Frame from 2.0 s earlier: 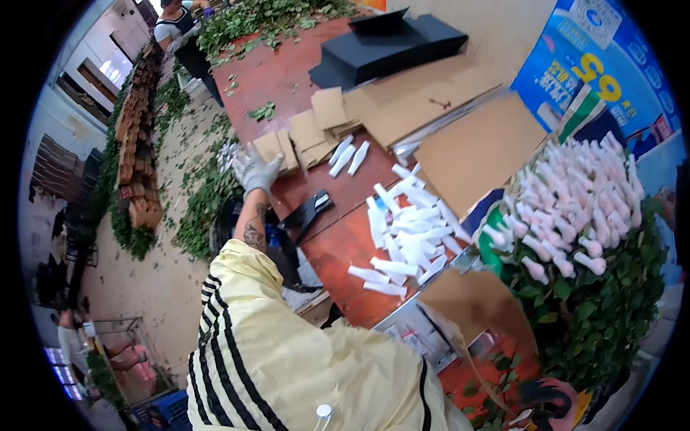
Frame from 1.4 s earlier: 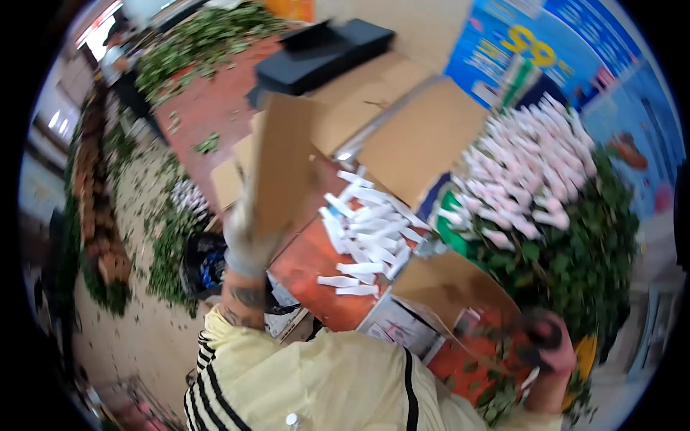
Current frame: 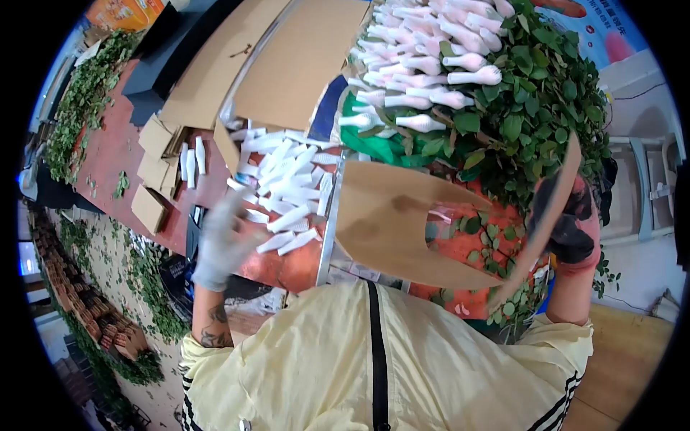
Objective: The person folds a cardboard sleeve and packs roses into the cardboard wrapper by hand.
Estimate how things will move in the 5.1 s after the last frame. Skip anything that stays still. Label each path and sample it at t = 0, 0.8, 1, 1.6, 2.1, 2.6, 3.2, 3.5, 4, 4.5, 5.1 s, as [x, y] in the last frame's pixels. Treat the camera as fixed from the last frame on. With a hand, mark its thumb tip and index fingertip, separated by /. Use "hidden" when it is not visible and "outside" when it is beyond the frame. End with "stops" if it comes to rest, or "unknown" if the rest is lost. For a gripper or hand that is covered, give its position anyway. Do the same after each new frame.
large corrugated cardboard wrapper: [388, 221] [383, 223] [382, 225] [373, 232] [376, 243] [380, 240] [390, 226] [383, 215] [287, 300] [287, 300] [383, 237]
cardboard insert strip: [544, 221] [523, 255] [519, 261] [394, 237] [363, 220] [366, 222] [360, 215] [370, 223] [351, 242] [285, 308] [364, 216]
left hand: [256, 232]/[246, 188] [332, 245]/[341, 234] [336, 249]/[346, 234] [335, 261]/[344, 249] [324, 250]/[334, 237] [354, 242]/[352, 225] [323, 233]/[319, 221] [245, 260]/[239, 258] [258, 386]/[281, 371] [201, 261]/[204, 261] [324, 228]/[333, 215]
right hand: [555, 224]/[546, 174] [536, 251]/[513, 213] [533, 258]/[509, 221] [410, 231]/[417, 234] [378, 217]/[379, 207] [372, 214]/[384, 214] [376, 239]/[367, 211] [376, 233]/[364, 209] [316, 384]/[283, 359] [389, 346]/[364, 308] [397, 248]/[384, 231]

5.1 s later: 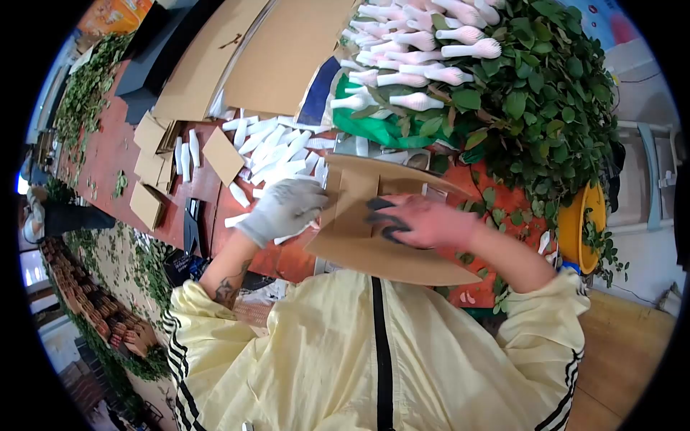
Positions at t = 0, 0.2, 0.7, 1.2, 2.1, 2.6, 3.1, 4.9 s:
bunch of net-capped roses: hidden hidden hidden hidden hidden [561, 9] [571, 18] [580, 52]
left hand: [316, 216]/[326, 202] [331, 228]/[346, 213] [331, 225]/[343, 213] [492, 86]/[503, 64] outside outside [580, 39]/[558, 27] [574, 83]/[577, 58]
right hand: [394, 235]/[379, 218] [379, 230]/[366, 213] [402, 257]/[382, 232] [538, 16]/outside [554, 29]/outside [568, 28]/[582, 8] [577, 42]/[598, 22] [589, 59]/[603, 45]

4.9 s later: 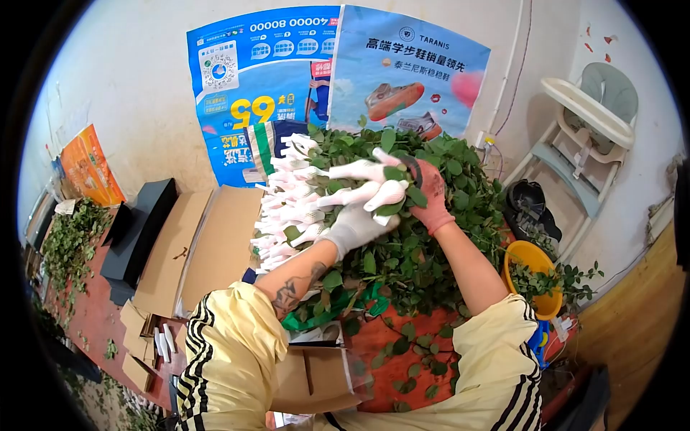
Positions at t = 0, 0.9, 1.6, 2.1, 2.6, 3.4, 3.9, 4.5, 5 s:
bunch of net-capped roses: [388, 189] [395, 178] [403, 189] [402, 202] [394, 204] [560, 168] [446, 196] [487, 183] [614, 199]
left hand: [391, 221]/[388, 196] [371, 163]/[385, 153] [355, 161]/[341, 131] [364, 192]/[374, 171] [362, 189]/[367, 182] [352, 190]/[361, 177] [446, 191]/[449, 158] [366, 192]/[366, 168] [356, 187]/[359, 170]
right hand: [401, 186]/[405, 161] [405, 182]/[415, 153] [409, 194]/[414, 169] [411, 204]/[411, 180] [404, 212]/[405, 178] [570, 170]/[563, 159] [448, 183]/[457, 154] [488, 172]/[487, 157] [646, 198]/[650, 189]

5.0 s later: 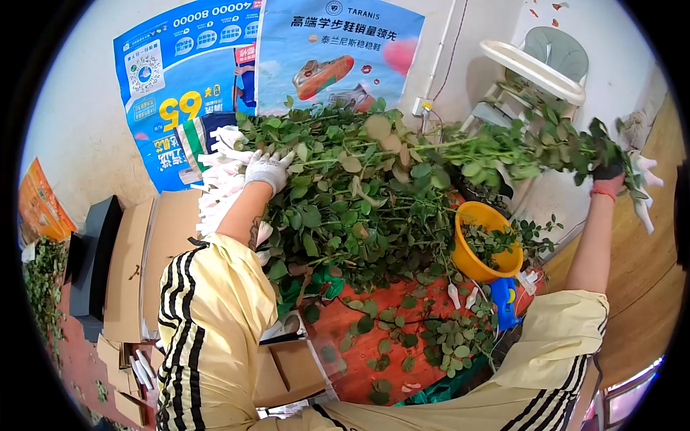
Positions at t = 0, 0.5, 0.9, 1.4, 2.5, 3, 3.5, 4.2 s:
bunch of net-capped roses: [566, 153] [638, 157] outside hidden outside outside outside outside
left hand: [287, 170]/[289, 152] [292, 168]/[281, 124] unknown
right hand: [602, 151]/[606, 142] [665, 167]/[670, 154] [223, 393]/[194, 373] unknown

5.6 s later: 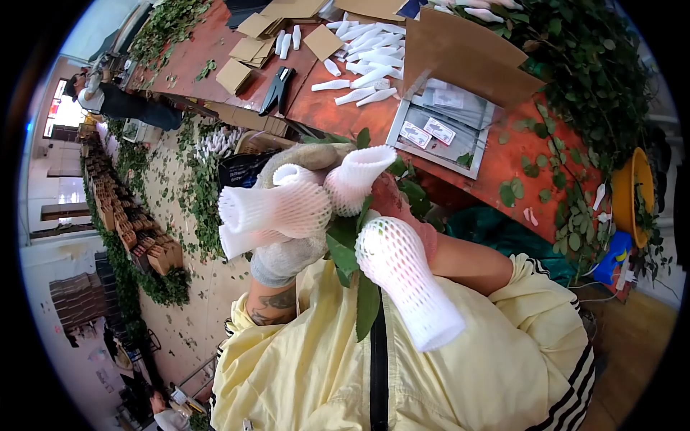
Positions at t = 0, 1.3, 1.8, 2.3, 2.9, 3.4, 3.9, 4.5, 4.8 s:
large corrugated cardboard wrapper: [466, 59] [466, 59] [454, 67] [454, 76] stops
bunch of net-capped roses: [345, 215] hidden [482, 60] [455, 91] [459, 73] [459, 76] [467, 72] [457, 79] [454, 82]
left hand: [323, 197]/[323, 158] [386, 21]/[409, 29] [391, 72]/[409, 87] [393, 46]/[405, 48] [413, 70]/[429, 64] [410, 59]/[411, 56] [422, 72]/[424, 71] [427, 67]/[430, 59] [424, 79]/[432, 67]

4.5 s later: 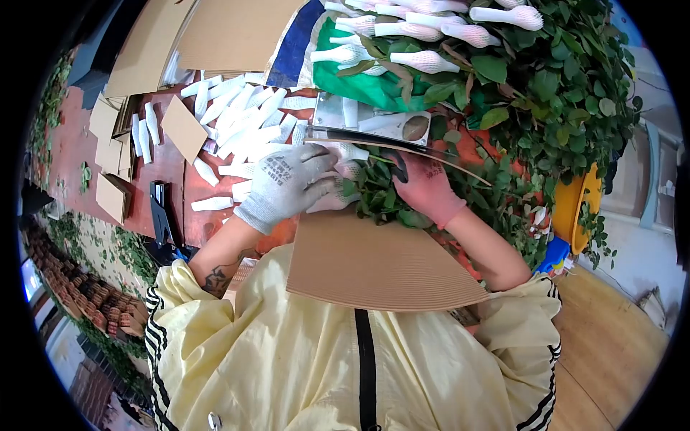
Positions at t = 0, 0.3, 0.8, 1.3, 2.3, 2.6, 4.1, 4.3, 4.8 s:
white foam net sleeve: hidden hidden hidden hidden [331, 205] [334, 213] [328, 206] [330, 205] [291, 191]
left hand: [327, 183]/[330, 161] [326, 199]/[335, 168] [334, 211]/[350, 185] [330, 209]/[346, 174] [320, 206]/[331, 181] [318, 220]/[325, 204] [310, 207]/[306, 197] [307, 206]/[306, 198] [274, 181]/[276, 176]
right hand: [395, 176]/[389, 152] [385, 172]/[385, 151] [365, 162]/[357, 139] [402, 168]/[406, 151] [375, 215]/[374, 192] [373, 211]/[370, 192] [366, 216]/[362, 199] [369, 208]/[368, 202] [369, 205]/[368, 202]

